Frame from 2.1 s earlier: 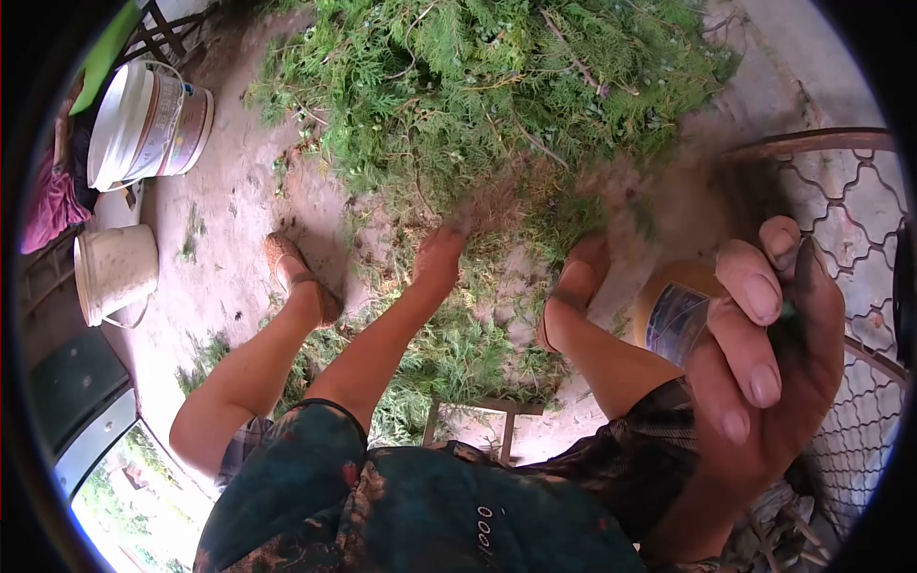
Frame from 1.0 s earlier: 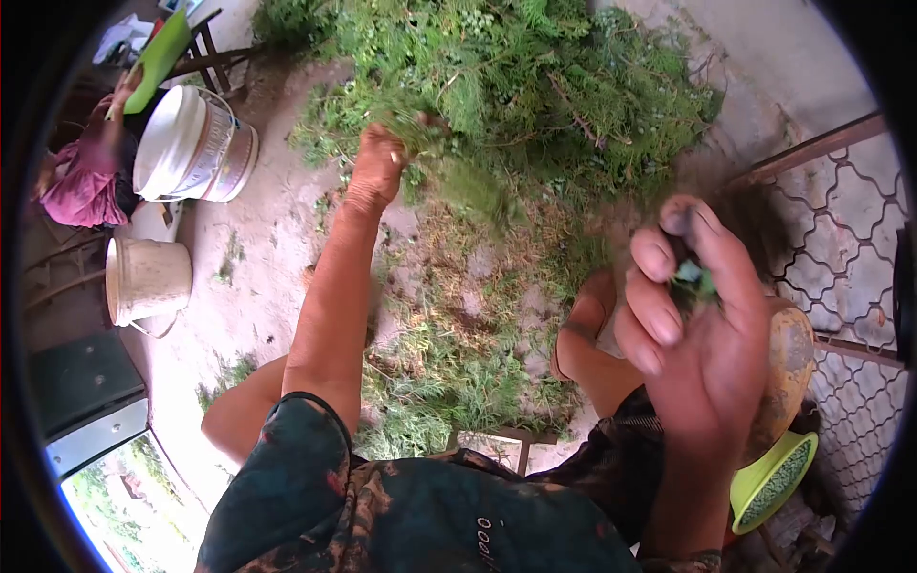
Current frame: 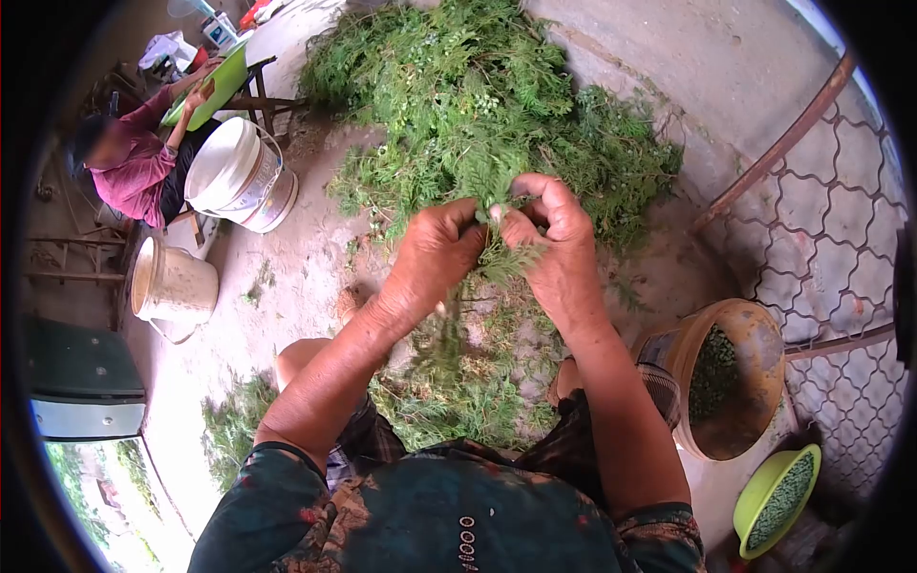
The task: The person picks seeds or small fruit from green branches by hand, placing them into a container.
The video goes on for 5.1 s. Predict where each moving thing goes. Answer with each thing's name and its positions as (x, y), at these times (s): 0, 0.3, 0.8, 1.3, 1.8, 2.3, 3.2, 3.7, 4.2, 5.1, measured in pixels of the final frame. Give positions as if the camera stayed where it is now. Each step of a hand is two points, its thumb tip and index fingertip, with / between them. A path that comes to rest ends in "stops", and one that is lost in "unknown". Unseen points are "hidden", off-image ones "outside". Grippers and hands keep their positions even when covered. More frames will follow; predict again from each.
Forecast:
green cypress branch: (480, 251) (487, 239) (465, 225) (454, 247) (444, 262) (456, 247) (459, 260) (469, 256) (443, 269) (438, 263)
handful of green cypress cones: hidden hidden hidden hidden (531, 225) (521, 234) (523, 227) (516, 225) (509, 224) (510, 215)
left hand: (473, 236)/(482, 235) (478, 234)/(489, 215) (468, 216)/(475, 214) (469, 221)/(447, 237) (445, 202)/(445, 211) (475, 221)/(462, 231) (461, 213)/(458, 224) (504, 235)/(499, 205) (457, 193)/(458, 192) (450, 194)/(451, 194)
right hand: (496, 216)/(504, 195) (499, 211)/(509, 194) (492, 201)/(498, 185) (489, 221)/(492, 197) (526, 191)/(506, 188) (483, 227)/(485, 196) (526, 184)/(495, 193) (525, 191)/(511, 194) (511, 187)/(499, 182) (520, 186)/(501, 184)

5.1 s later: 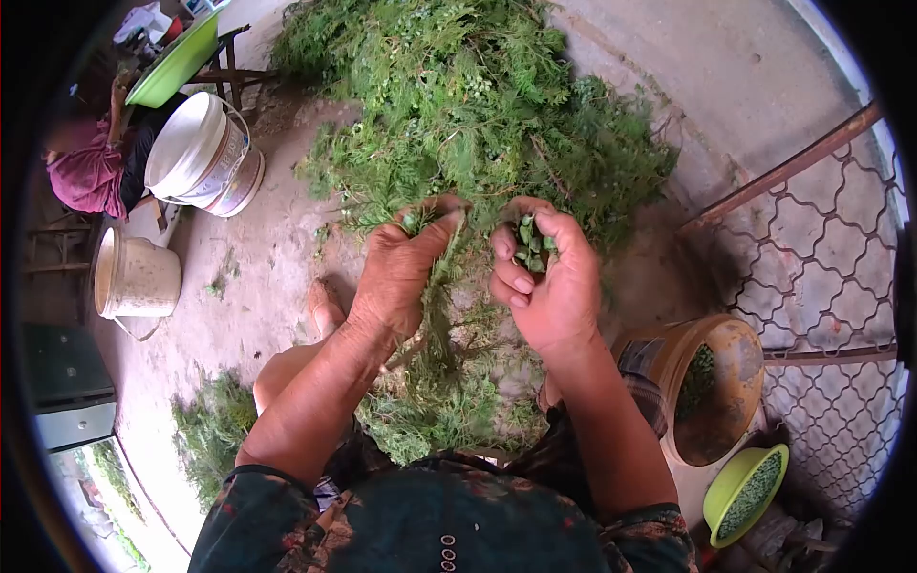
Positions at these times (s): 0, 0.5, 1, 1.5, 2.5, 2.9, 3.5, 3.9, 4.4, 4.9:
green cypress branch: (441, 294) (468, 283) (446, 285) (459, 246) (406, 283) (398, 278) (408, 290) (432, 269) (432, 293) (447, 292)
handful of green cypress cones: (532, 245) (517, 248) (503, 251) (525, 250) (577, 246) (525, 273) (514, 256) (509, 271) (586, 240) (564, 245)
left hand: (459, 212)/(457, 208) (494, 255)/(481, 230) (480, 228)/(481, 216) (453, 239)/(457, 205) (376, 171)/(427, 154) (359, 176)/(417, 146) (368, 185)/(429, 162) (463, 259)/(461, 230) (457, 228)/(454, 233) (458, 228)/(459, 235)
right hand: (547, 212)/(523, 206) (519, 213)/(496, 212) (515, 204)/(503, 215) (487, 238)/(486, 249) (595, 197)/(570, 204) (516, 219)/(502, 233) (487, 229)/(497, 213) (484, 242)/(493, 223) (595, 195)/(585, 185) (570, 194)/(551, 196)

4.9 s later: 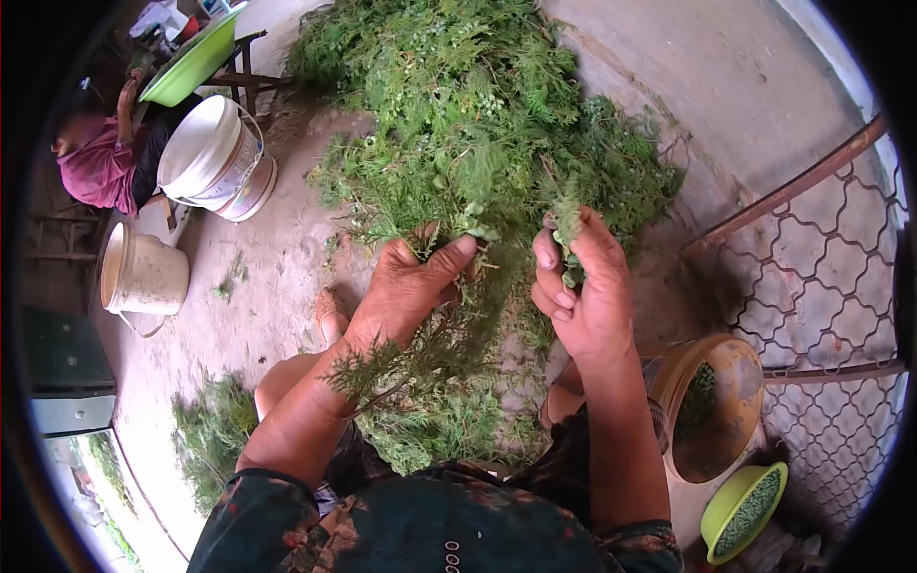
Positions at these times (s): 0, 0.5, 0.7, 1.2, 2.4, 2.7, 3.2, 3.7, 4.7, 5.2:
green cypress branch: (458, 308) (462, 295) (471, 297) (458, 313) (451, 313) (456, 311) (458, 307) (471, 313) (477, 318) (483, 319)
handful of green cypress cones: (572, 266) (574, 258) (574, 255) (510, 293) (552, 281) (563, 278) hidden hidden hidden (563, 277)
left hand: (472, 247)/(472, 254) (492, 249)/(484, 241) (493, 253)/(484, 239) (486, 297)/(484, 275) (466, 256)/(466, 276) (477, 258)/(476, 268) (476, 275)/(478, 265) (492, 284)/(496, 277) (493, 295)/(492, 291) (509, 279)/(490, 258)
right hand: (579, 219)/(561, 220) (517, 238)/(514, 228) (581, 216)/(567, 215) (478, 281)/(483, 262) (535, 240)/(529, 245) (576, 231)/(553, 244) (481, 269)/(494, 254) (515, 269)/(507, 271) (531, 255)/(528, 241) (578, 227)/(568, 241)

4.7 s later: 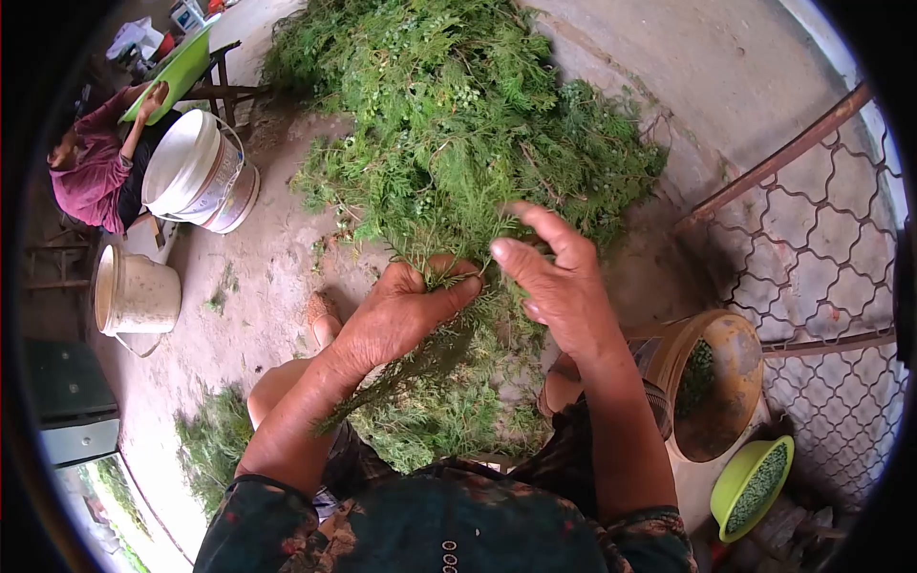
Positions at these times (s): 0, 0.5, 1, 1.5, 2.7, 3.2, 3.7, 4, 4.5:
green cypress branch: (458, 308) (464, 309) (464, 314) (451, 322) (478, 342) (454, 324) (451, 330) (448, 326) (462, 298)
handful of green cypress cones: hidden (543, 260) (521, 257) (576, 245) (536, 304) (746, 348) hidden hidden hidden
left hand: (473, 284)/(473, 281) (486, 266)/(468, 247) (500, 260)/(504, 257) (415, 210)/(421, 223) (505, 256)/(508, 259) (435, 212)/(435, 238) (398, 211)/(414, 238) (394, 215)/(413, 247) (466, 254)/(452, 250)
right hand: (507, 240)/(504, 227) (554, 208)/(545, 224) (533, 208)/(521, 227) (598, 202)/(574, 211) (531, 275)/(521, 263) (775, 319)/(763, 321) (643, 322)/(647, 313) (509, 286)/(526, 267) (523, 271)/(540, 266)

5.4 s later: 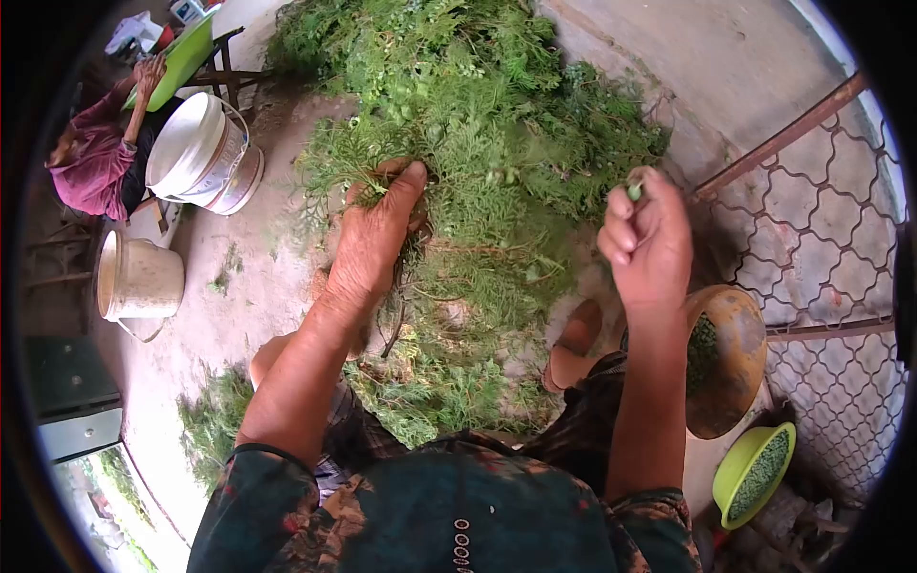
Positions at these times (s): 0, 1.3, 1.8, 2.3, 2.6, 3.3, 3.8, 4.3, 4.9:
green cypress branch: (451, 236) (458, 225) (466, 231) (481, 243) (478, 238) (471, 199) (475, 187) (470, 172) (461, 217)
handful of green cypress cones: (635, 193) (587, 229) hidden hidden hidden (550, 229) (531, 228) (513, 228) (577, 223)
left hand: (421, 166)/(418, 170) (416, 176)/(408, 178) (436, 188)/(428, 188) (418, 189)/(414, 185) (429, 194)/(419, 191) (521, 230)/(492, 200) (510, 232)/(502, 215) (506, 189)/(499, 175) (430, 154)/(442, 166)
right hand: (657, 173)/(651, 182) (594, 191)/(583, 207) (522, 213)/(534, 200) (630, 179)/(604, 185) (537, 233)/(520, 206) (571, 179)/(549, 196) (526, 193)/(534, 181) (518, 194)/(508, 210) (577, 187)/(569, 187)

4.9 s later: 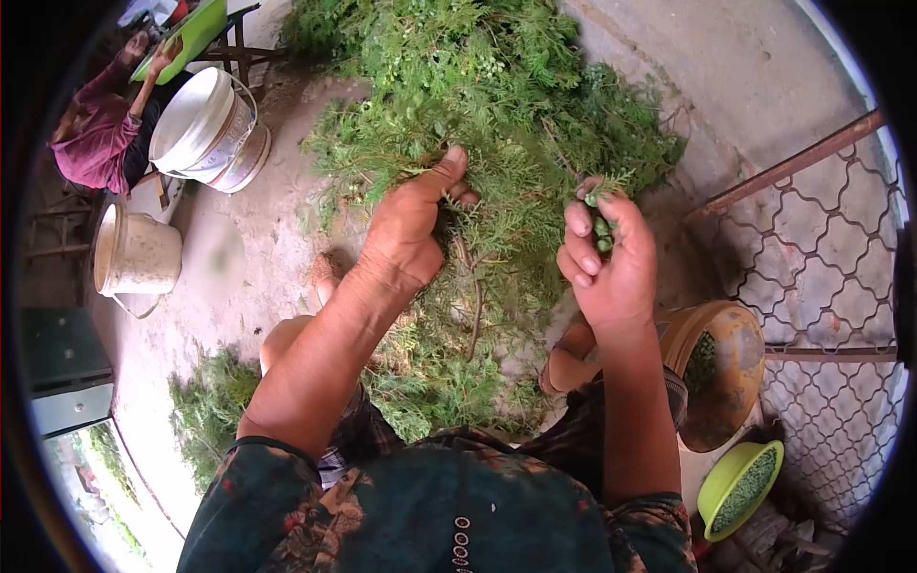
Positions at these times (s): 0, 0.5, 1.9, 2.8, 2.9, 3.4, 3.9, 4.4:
green cypress branch: (480, 215) (484, 183) (463, 214) (424, 199) (415, 195) (418, 204) (406, 187) (404, 184)
handful of green cypress cones: (602, 232) hidden hidden hidden (667, 236) hidden hidden hidden
left hand: (453, 146)/(464, 159) (546, 219)/(533, 197) (398, 131)/(418, 138) (348, 123)/(369, 131) (334, 119)/(354, 126) (360, 145)/(372, 142) (353, 162)/(372, 154) (341, 165)/(366, 155)
right hand: (605, 195)/(596, 195) (531, 215)/(529, 214) (542, 229)/(550, 216) (600, 210)/(593, 215) (678, 197)/(672, 200) (565, 221)/(554, 219) (497, 239)/(508, 190) (480, 227)/(483, 180)

